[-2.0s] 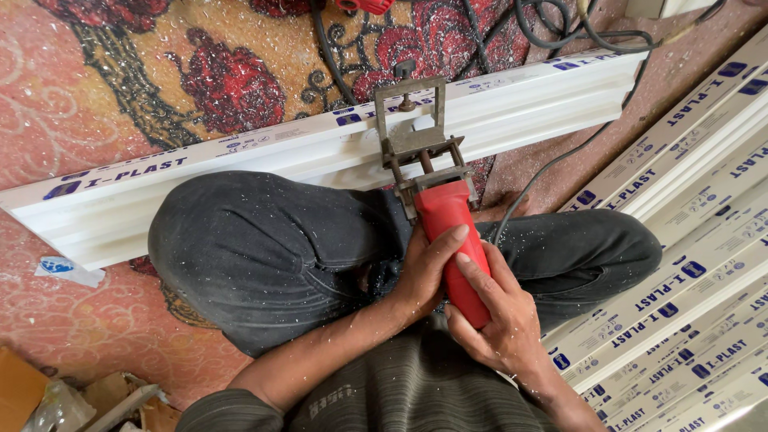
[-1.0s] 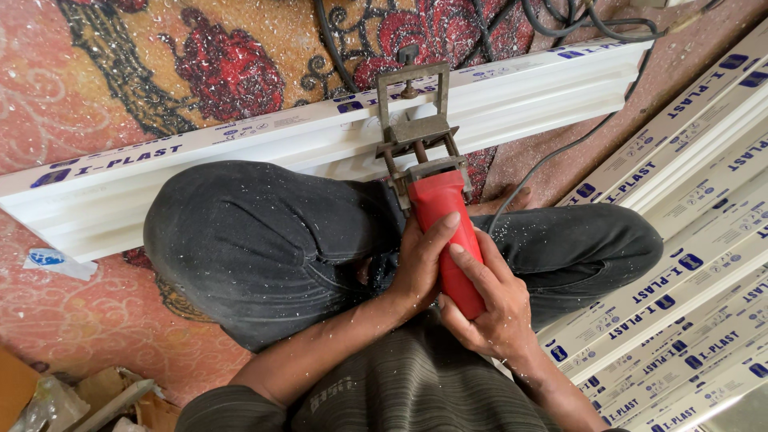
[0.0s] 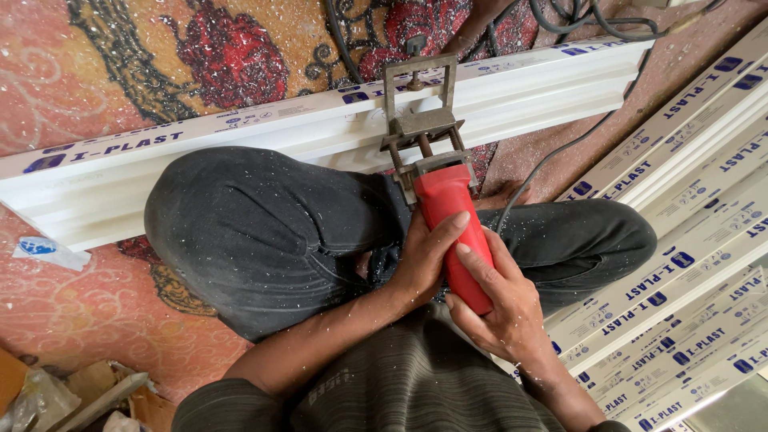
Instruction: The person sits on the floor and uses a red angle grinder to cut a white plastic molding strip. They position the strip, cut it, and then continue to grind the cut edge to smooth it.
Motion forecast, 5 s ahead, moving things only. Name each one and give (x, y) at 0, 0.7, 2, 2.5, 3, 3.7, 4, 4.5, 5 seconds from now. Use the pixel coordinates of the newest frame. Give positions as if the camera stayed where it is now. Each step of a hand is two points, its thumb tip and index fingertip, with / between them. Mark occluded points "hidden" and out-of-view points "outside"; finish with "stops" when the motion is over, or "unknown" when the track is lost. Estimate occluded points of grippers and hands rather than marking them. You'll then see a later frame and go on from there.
red power tool with metal guide frame: (448, 205) (450, 204) (451, 204) (450, 203) (460, 199) (476, 211) (461, 211) (446, 210) (443, 201)
left hand: (458, 217)/(457, 197) (460, 216)/(457, 192) (461, 214)/(459, 194) (459, 213)/(458, 192) (469, 215)/(468, 194) (486, 245)/(490, 209) (475, 241)/(476, 211) (457, 233)/(456, 202) (447, 218)/(455, 196)
right hand: (452, 300)/(460, 246) (492, 323)/(471, 275) (489, 322)/(478, 278) (466, 332)/(469, 257) (471, 295)/(471, 246) (479, 300)/(487, 262) (468, 298)/(471, 261) (448, 301)/(453, 258) (440, 295)/(443, 245)

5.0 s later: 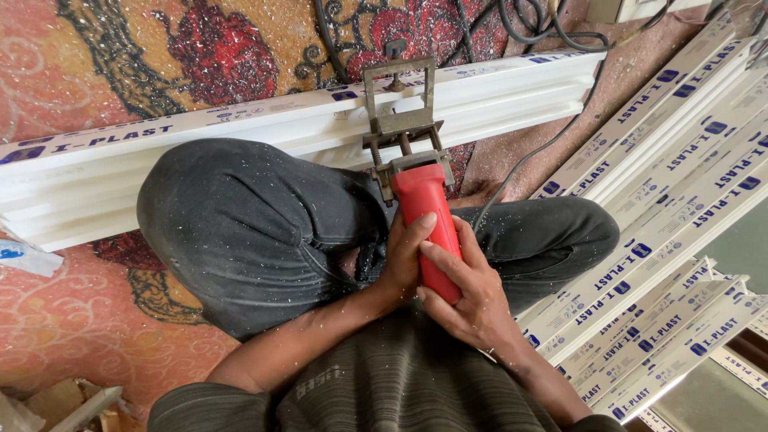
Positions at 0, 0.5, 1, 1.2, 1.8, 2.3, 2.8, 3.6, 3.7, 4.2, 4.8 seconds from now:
red power tool with metal guide frame: (424, 202) (428, 201) (429, 194) (425, 192) (415, 180) (415, 171) (415, 161) (421, 199) (422, 199) (416, 193) (415, 181)
left hand: (428, 218)/(434, 198) (433, 213)/(438, 193) (433, 204)/(442, 187) (422, 248)/(423, 238) (376, 47)/(353, 54) (373, 38)/(353, 44) (406, 93)/(377, 72) (436, 210)/(436, 194) (436, 212)/(435, 196) (426, 212)/(432, 198) (424, 203)/(429, 188)
right hand: (424, 292)/(426, 243) (433, 294)/(434, 240) (440, 283)/(439, 230) (435, 275)/(434, 225) (410, 274)/(421, 214) (421, 256)/(424, 203) (424, 261)/(438, 199) (440, 317)/(453, 247) (440, 311)/(452, 245) (463, 309)/(461, 241) (632, 16)/outside

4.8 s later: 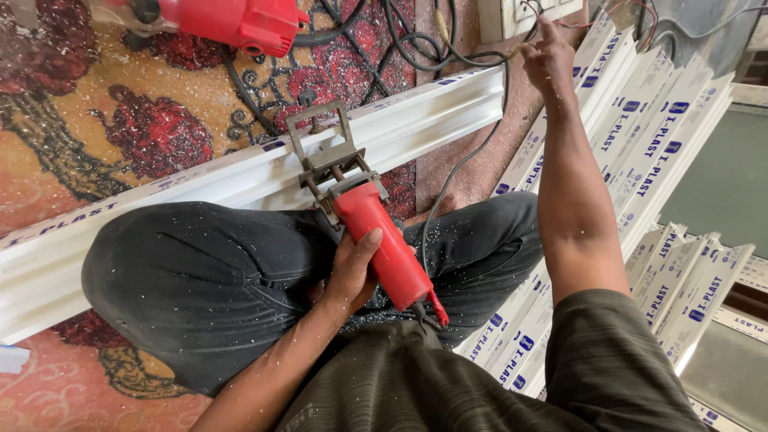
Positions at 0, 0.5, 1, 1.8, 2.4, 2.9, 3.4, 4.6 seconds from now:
right hand: (527, 39)/(546, 4) (422, 294)/(432, 232) (425, 316)/(420, 265) (423, 310)/(420, 261) (424, 305)/(420, 257) (424, 310)/(422, 258) (427, 310)/(427, 261) (424, 317)/(425, 265)

